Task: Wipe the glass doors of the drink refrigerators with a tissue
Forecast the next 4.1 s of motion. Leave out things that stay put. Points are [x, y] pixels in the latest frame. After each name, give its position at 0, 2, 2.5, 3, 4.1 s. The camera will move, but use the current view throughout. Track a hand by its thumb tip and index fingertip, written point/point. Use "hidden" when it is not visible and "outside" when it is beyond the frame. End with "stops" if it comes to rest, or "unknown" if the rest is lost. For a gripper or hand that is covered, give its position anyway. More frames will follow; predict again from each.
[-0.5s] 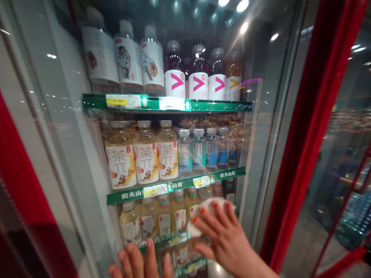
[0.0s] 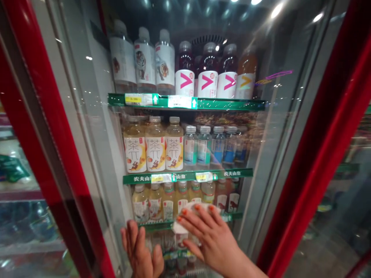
white tissue: [192, 216] [232, 238] [246, 264] [218, 257] [127, 244]
right hand: [184, 241]/[179, 217] [215, 243]/[227, 229] [242, 252]/[244, 245] [194, 259]/[214, 246] outside/[116, 258]

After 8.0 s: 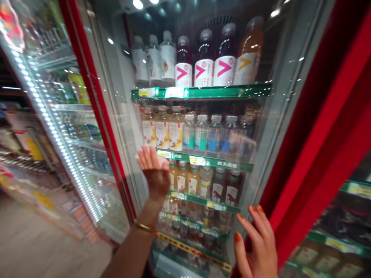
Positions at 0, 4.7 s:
right hand: [238, 234]/[237, 220] [204, 267]/[202, 265]

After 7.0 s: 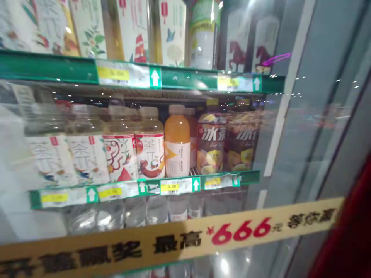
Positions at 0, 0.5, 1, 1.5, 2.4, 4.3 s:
white tissue: hidden hidden hidden [311, 205] [146, 277] [104, 257]

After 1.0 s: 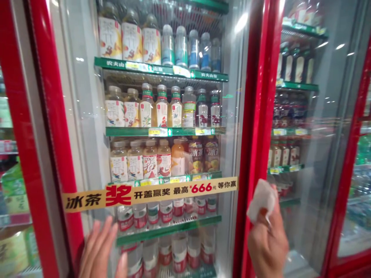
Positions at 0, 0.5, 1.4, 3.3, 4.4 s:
white tissue: [261, 201] [220, 177] [175, 193] [164, 189] [206, 165]
left hand: [126, 240]/[114, 217] [135, 214]/[125, 199] [127, 218]/[119, 202] [125, 224]/[115, 209] [123, 224]/[115, 212]
right hand: [238, 212]/[247, 191] [188, 197]/[210, 174] [169, 211]/[174, 180] [151, 208]/[157, 179] [191, 177]/[200, 157]

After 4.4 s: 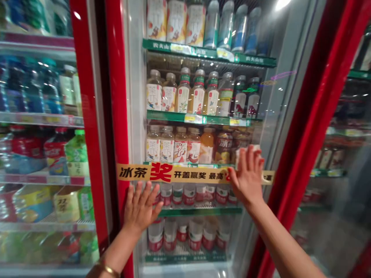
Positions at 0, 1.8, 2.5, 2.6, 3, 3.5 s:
white tissue: [248, 157] [251, 233] [198, 245] [212, 242] [195, 243] [178, 239]
right hand: [229, 167]/[242, 149] [220, 234]/[236, 223] [180, 258]/[183, 238] [198, 251]/[205, 234] [176, 263]/[181, 241] [159, 267]/[155, 241]

